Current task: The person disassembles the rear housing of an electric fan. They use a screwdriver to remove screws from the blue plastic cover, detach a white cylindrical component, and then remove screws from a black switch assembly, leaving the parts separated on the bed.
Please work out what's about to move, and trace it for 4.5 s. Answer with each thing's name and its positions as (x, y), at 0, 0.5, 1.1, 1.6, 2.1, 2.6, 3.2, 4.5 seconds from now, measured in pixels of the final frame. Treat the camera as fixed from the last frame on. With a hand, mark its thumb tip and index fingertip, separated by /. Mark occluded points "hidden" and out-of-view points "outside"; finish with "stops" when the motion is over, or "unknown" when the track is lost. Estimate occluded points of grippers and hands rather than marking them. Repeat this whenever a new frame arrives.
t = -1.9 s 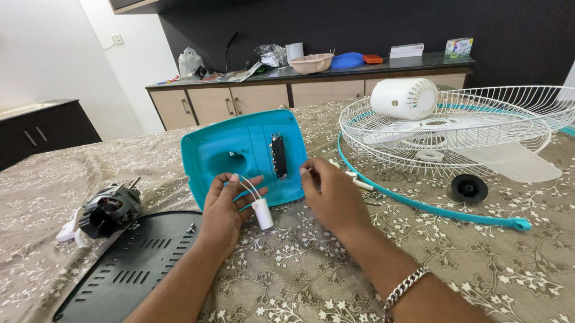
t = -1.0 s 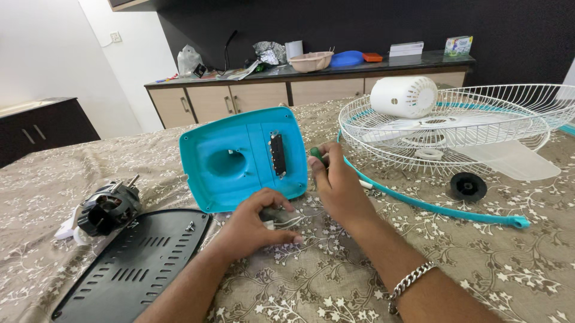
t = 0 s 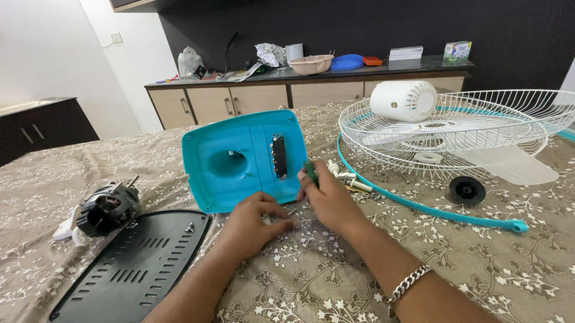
green-handled screwdriver: (310, 176) (317, 179) (312, 187) (310, 192) (313, 191) (317, 188) (313, 191) (321, 185)
left hand: (293, 226)/(284, 220) (292, 230)/(291, 220) (290, 229)/(294, 222) (291, 229)/(295, 221) (292, 229)/(295, 222) stops
right hand: (300, 174)/(303, 176) (318, 151)/(312, 161) (308, 166)/(314, 188) (306, 173)/(319, 193) (309, 169)/(321, 190) (314, 167)/(324, 190) (309, 171)/(321, 189) (319, 165)/(327, 188)

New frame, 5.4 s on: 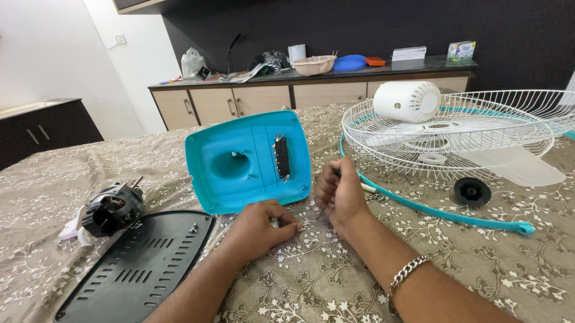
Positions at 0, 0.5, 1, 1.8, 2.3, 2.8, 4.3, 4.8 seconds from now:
white cylindrical capacitor with wires: (274, 223) (274, 225) (274, 224) (274, 224) (274, 224) hidden (262, 223) (283, 221)
green-handled screwdriver: (333, 180) (336, 181) (334, 181) (329, 183) (333, 181) (340, 179) hidden (336, 201)
left hand: (297, 230)/(294, 224) (296, 233)/(298, 225) (298, 232)/(297, 224) (298, 232)/(295, 225) (299, 232)/(296, 224) (305, 234)/(303, 227) (271, 194)/(259, 169) (259, 191)/(262, 191)
right hand: (335, 160)/(340, 183) (337, 159)/(342, 184) (334, 160)/(339, 185) (327, 164)/(336, 187) (332, 163)/(339, 186) (340, 160)/(346, 184) (291, 181)/(302, 171) (271, 197)/(266, 190)

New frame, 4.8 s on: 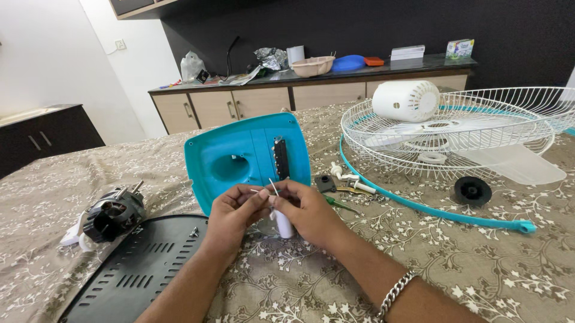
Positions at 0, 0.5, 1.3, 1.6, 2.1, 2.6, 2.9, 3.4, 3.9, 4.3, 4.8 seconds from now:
white cylindrical capacitor with wires: (284, 223) (308, 196) (310, 202) (311, 202) (313, 203) (314, 203) (312, 205) (309, 199) (310, 205) (314, 225) (307, 207)
left hand: (259, 194)/(262, 193) (267, 197)/(273, 196) (275, 203)/(278, 209) (272, 203)/(275, 201) (273, 202)/(273, 200) (269, 196)/(277, 205) (274, 201)/(279, 209) (263, 194)/(275, 199) (274, 201)/(277, 212) (270, 199)/(270, 200) (270, 200)/(277, 210)
right hand: (271, 200)/(266, 193) (281, 200)/(283, 196) (288, 206)/(289, 198) (284, 195)/(282, 209) (286, 198)/(284, 200) (289, 208)/(290, 201) (288, 208)/(290, 201) (284, 203)/(287, 201) (285, 209)/(289, 202) (284, 198)/(286, 204) (281, 208)/(285, 202)

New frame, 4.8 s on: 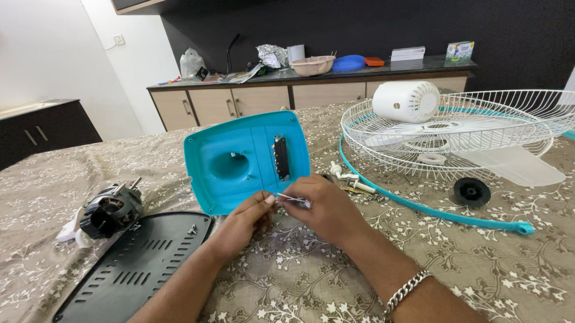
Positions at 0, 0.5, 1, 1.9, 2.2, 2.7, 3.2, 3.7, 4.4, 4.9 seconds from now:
white cylindrical capacitor with wires: (306, 205) (301, 217) (309, 202) (315, 224) (308, 201) stops
left hand: (269, 198)/(277, 207) (268, 198)/(271, 201) (268, 194)/(278, 206) (273, 195)/(274, 198) (262, 191)/(274, 206) (274, 201)/(277, 210) (267, 193)/(276, 210) (272, 201)/(277, 211) (261, 188)/(277, 205) (273, 199)/(277, 207)

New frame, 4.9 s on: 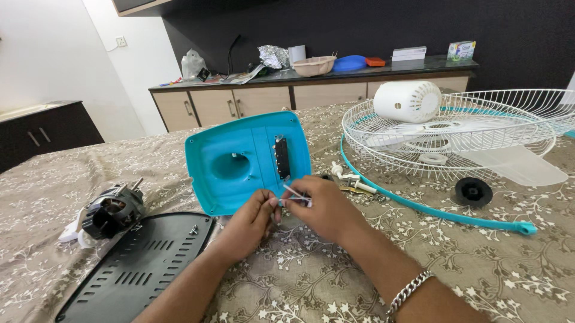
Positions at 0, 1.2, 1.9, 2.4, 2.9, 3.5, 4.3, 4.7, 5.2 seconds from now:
white cylindrical capacitor with wires: (309, 203) (322, 230) (311, 197) (319, 229) (309, 200) (319, 225) (307, 203) stops
left hand: (274, 200)/(278, 208) (275, 202)/(278, 208) (267, 194)/(279, 206) (274, 201)/(276, 205) (269, 198)/(276, 210) (271, 198)/(274, 202) (270, 198)/(276, 207) (265, 193)/(275, 206) (272, 200)/(279, 210)
right hand: (285, 204)/(288, 200) (286, 204)/(286, 207) (285, 200)/(287, 196) (282, 200)/(282, 205) (285, 205)/(285, 199) (283, 201)/(290, 209) (283, 204)/(288, 201) (284, 192)/(287, 193) (285, 203)/(290, 198)

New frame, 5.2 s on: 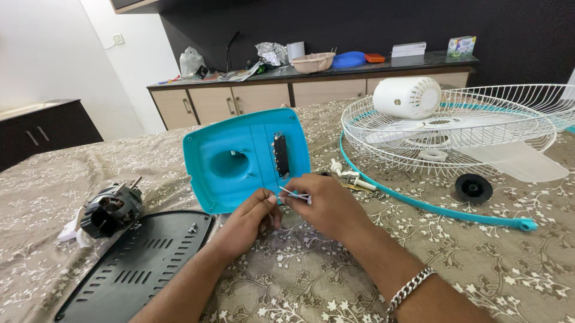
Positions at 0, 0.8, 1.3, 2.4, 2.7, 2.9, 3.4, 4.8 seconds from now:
white cylindrical capacitor with wires: (309, 200) (315, 188) hidden (316, 221) (315, 190) (314, 193) (306, 200) (307, 198)
left hand: (271, 197)/(278, 207) (276, 197)/(276, 203) (273, 197)/(281, 200) (271, 197)/(274, 196) (268, 192)/(270, 193) (264, 192)/(274, 192) (272, 196)/(276, 205) (257, 188)/(273, 201)
right hand: (284, 200)/(289, 196) (291, 178)/(290, 172) (283, 196)/(277, 189) (279, 194)/(279, 201) (287, 195)/(291, 189) (288, 198)/(292, 187) (283, 203)/(285, 195) (283, 203)/(283, 195)

